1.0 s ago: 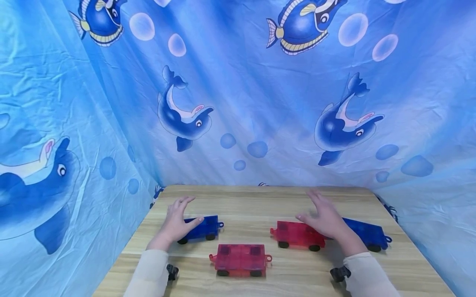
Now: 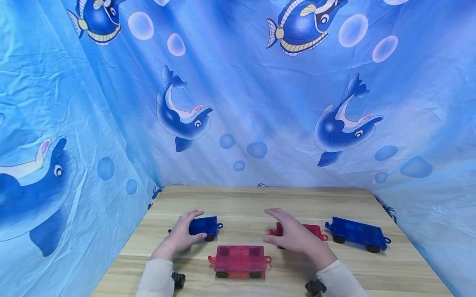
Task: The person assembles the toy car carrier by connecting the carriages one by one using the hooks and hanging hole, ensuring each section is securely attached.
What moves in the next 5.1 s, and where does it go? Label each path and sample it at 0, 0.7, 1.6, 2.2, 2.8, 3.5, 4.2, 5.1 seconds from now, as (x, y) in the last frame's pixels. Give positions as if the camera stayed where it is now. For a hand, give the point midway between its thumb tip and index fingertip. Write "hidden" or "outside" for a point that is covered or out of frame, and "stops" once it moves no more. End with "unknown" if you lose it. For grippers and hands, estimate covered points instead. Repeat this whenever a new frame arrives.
red toy carriage: (240, 260) (240, 260) (240, 260) (237, 256) (236, 248) (237, 237) stops
right hand: (260, 226) (240, 254) (242, 265) (241, 261) (240, 252) (240, 242) stops

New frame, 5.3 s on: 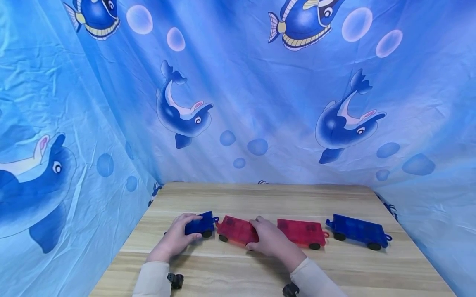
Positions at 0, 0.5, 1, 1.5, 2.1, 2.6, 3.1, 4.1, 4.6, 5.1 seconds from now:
blue toy carriage: (193, 227) (194, 228) (193, 229) (193, 230) (186, 231) (181, 231) (177, 232) stops
red toy carriage: (240, 232) (240, 231) (240, 232) (239, 232) (234, 232) (229, 232) stops
red toy carriage: (300, 233) (300, 233) (300, 233) (300, 233) (300, 233) (299, 232) (298, 232) (297, 231) (293, 230) (289, 229)
left hand: (197, 228) (196, 231) (194, 233) (193, 234) (186, 236) (182, 237) (178, 237) (194, 222) (227, 222) (241, 231)
right hand: (243, 236) (243, 236) (242, 237) (246, 237) (268, 230) (284, 232) (287, 234) (285, 235) (281, 233) (277, 232)

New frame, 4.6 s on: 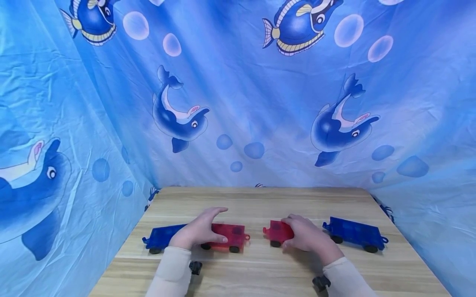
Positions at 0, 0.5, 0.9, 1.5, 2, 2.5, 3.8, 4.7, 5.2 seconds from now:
red toy carriage: (290, 233) (286, 232) (285, 233) (284, 233) (279, 235) (276, 236) stops
left hand: (224, 226) (237, 235) (236, 242) (234, 238) (234, 235) (235, 233) (237, 233) (237, 238) (237, 240)
right hand: (278, 236) (274, 236) (274, 236) (272, 235) (267, 238) (264, 239) stops

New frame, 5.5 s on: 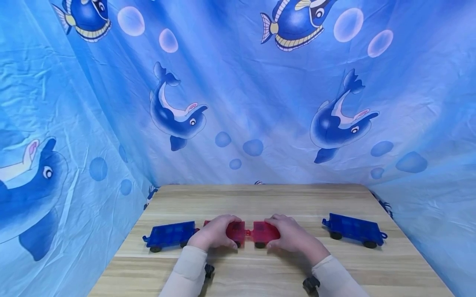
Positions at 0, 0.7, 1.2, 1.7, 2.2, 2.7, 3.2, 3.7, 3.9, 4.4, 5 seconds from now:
blue toy carriage: (172, 235) (168, 235) (164, 236) stops
red toy carriage: (225, 232) (223, 232) (219, 232) (217, 232) stops
blue toy carriage: (353, 229) (353, 229) (353, 229) (353, 229) (351, 228) (344, 230) (341, 230) (337, 231) (335, 232) (332, 232) (329, 232)
left hand: (236, 237) (233, 236) (228, 237) (227, 237) (227, 236) (227, 236) (228, 237) (230, 232) (234, 229) (251, 228) (264, 231)
right hand: (262, 235) (276, 230) (305, 224) (331, 222) (339, 228) (333, 230) (331, 231) (326, 232) (325, 232) (321, 233) (318, 234)

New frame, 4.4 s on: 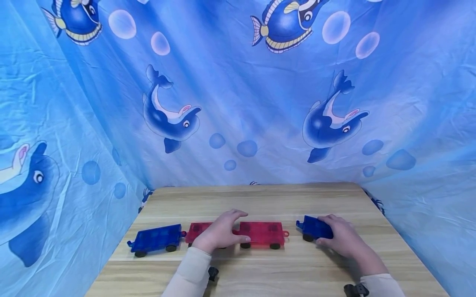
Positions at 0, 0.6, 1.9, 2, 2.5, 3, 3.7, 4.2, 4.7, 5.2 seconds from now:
blue toy carriage: (325, 230) (322, 231) (320, 232) (320, 232) (319, 233) (316, 235) (312, 237) stops
left hand: (245, 228) (259, 230) (263, 237) stops
right hand: (314, 232) (311, 233) (309, 234) (309, 234) (308, 235) (305, 237) (300, 239) stops

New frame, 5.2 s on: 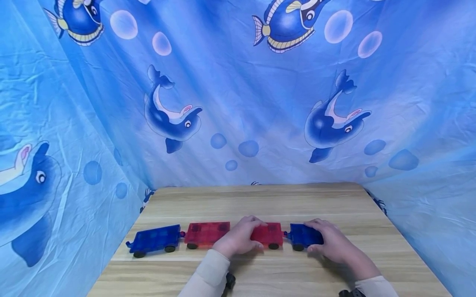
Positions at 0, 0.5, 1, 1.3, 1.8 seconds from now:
blue toy carriage: (156, 239) (156, 239) (159, 238) (163, 237) (174, 237)
red toy carriage: (208, 233) (208, 233) (210, 233) (216, 233) (224, 234)
red toy carriage: (262, 234) (262, 234) (264, 234) (267, 234) (277, 234)
blue toy carriage: (313, 237) (313, 237) (316, 236) (321, 236) (330, 237)
left hand: (262, 238) (262, 240) (248, 233) (219, 229) (190, 238)
right hand: (302, 238) (303, 238) (305, 238) (310, 238) (321, 240)

